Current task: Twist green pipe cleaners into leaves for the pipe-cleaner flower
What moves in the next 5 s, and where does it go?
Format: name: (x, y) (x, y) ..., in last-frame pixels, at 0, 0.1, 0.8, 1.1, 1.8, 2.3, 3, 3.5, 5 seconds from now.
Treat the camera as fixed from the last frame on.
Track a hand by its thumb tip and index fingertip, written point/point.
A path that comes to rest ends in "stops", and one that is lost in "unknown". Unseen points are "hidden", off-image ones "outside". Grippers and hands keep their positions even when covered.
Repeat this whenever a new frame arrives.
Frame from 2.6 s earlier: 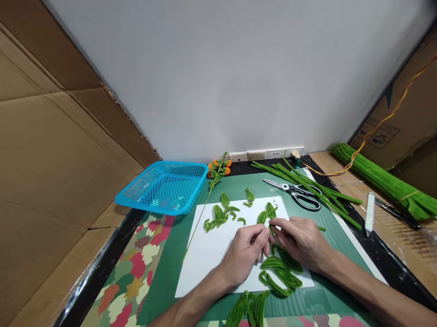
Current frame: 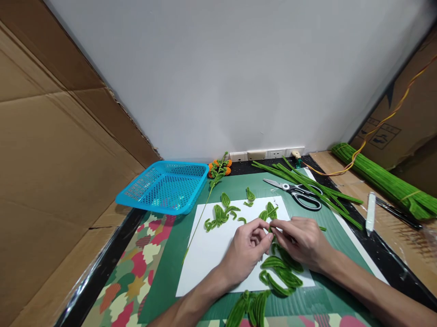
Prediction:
left hand: (276, 235)/(274, 237) (276, 235)/(274, 237) (275, 235)/(273, 236) (276, 235)/(273, 238) (275, 234)/(273, 237) (274, 232)/(273, 238) (273, 232)/(268, 243) stops
right hand: (276, 228)/(271, 228) (275, 228)/(270, 228) (276, 228)/(271, 228) (276, 228)/(271, 228) (276, 229)/(271, 228) (276, 228)/(271, 228) (276, 231)/(272, 234) (277, 234)/(270, 236) (278, 235)/(274, 237)

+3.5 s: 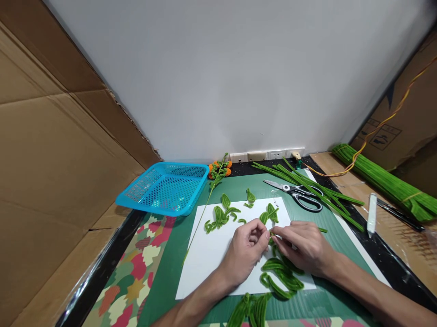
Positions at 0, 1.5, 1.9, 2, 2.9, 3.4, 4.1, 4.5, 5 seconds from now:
left hand: (272, 232)/(268, 242) (278, 240)/(267, 243) (278, 239)/(267, 243) (277, 236)/(269, 240) (274, 232)/(268, 238) (264, 219)/(260, 222) (255, 214)/(258, 209) (253, 215)/(257, 212) (250, 218)/(254, 221)
right hand: (278, 235)/(271, 237) (279, 236)/(274, 239) (279, 238)/(275, 240) (279, 238)/(275, 239) (277, 236)/(275, 237) (281, 233)/(277, 234) (325, 182)/(322, 185) (298, 199)/(301, 206) (316, 189)/(317, 192)

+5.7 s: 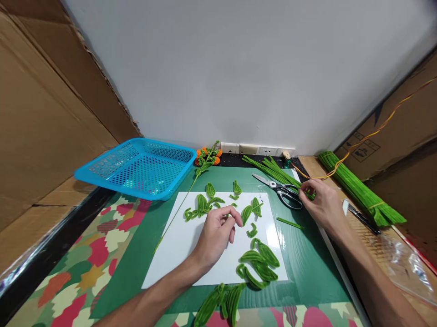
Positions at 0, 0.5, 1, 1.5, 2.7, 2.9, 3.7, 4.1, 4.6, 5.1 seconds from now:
long green pipe cleaner: (302, 190) (266, 214) (272, 231) (268, 203) (265, 215) (267, 220) (262, 222) (258, 224) stops
left hand: (235, 221)/(240, 227) (238, 205)/(240, 201) (233, 199)/(228, 204) (238, 204)/(232, 207) (245, 212)/(242, 216) (245, 212)/(243, 213) stops
right hand: (300, 191)/(301, 193) (271, 217)/(270, 219) (272, 230)/(260, 234) (274, 200)/(261, 197) (270, 203)/(267, 190) (268, 210)/(263, 193) (273, 223)/(253, 211) (272, 221)/(255, 216) (274, 221)/(250, 200) (274, 221)/(249, 200)

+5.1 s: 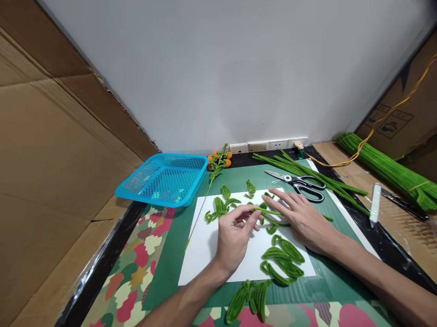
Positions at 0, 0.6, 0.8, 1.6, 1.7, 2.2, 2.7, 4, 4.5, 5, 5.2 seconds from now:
long green pipe cleaner: (273, 218) (273, 220) (273, 220) (271, 218) (271, 218) (272, 219) (269, 209) (280, 227) (273, 216) (269, 213) (265, 212)
left hand: (260, 212)/(260, 211) (261, 211)/(261, 212) (261, 210)/(261, 212) (260, 208)/(259, 210) (260, 209)/(258, 210) (262, 211)/(259, 210) (246, 201)/(244, 204) (279, 229)/(277, 239) (260, 206)/(256, 212) (257, 204)/(255, 205) (253, 200)/(251, 205)
right hand: (293, 214)/(263, 196) (291, 213)/(262, 199) (293, 214)/(262, 199) (291, 215)/(260, 203) (291, 215)/(259, 204) (290, 215)/(260, 204) (287, 206)/(278, 183) (282, 221)/(287, 230) (280, 220)/(295, 232) (275, 219)/(290, 230) (275, 219)/(290, 235)

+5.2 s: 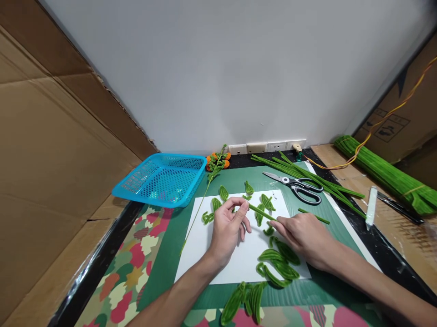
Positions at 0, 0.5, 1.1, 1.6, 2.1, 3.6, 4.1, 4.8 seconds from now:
long green pipe cleaner: (262, 213) (262, 209) (259, 212) (259, 214) (262, 208) (261, 203) (254, 197) (260, 200)
left hand: (250, 201)/(248, 206) (247, 200)/(247, 204) (245, 197)/(243, 203) (244, 197)/(242, 202) (243, 197)/(241, 200) (241, 195)/(240, 196) (232, 192)/(230, 193) (238, 194)/(235, 194)
right hand: (271, 221)/(287, 238) (273, 212)/(293, 232) (270, 221)/(292, 239) (272, 223)/(293, 243) (278, 207)/(297, 226) (277, 200)/(293, 218) (280, 197)/(292, 212) (279, 196)/(291, 217)

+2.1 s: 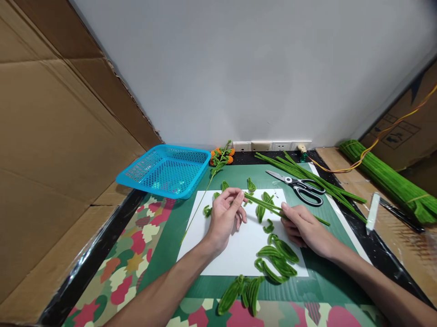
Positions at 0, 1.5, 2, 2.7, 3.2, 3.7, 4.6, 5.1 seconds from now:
long green pipe cleaner: (264, 204) (263, 200) (256, 193) (262, 197) (265, 194) (263, 195) (263, 197) (253, 201)
left hand: (246, 192)/(243, 196) (244, 191)/(242, 191) (235, 187)/(232, 188) (241, 189)/(237, 189) (243, 189)/(240, 190) (243, 189)/(241, 190) (243, 188)/(241, 192) (261, 203)/(259, 213)
right hand: (280, 204)/(298, 225) (280, 198)/(294, 216) (282, 195)/(293, 211) (281, 194)/(292, 215) (286, 188)/(296, 212) (282, 192)/(296, 210) (283, 193)/(295, 213) (272, 207)/(285, 229)

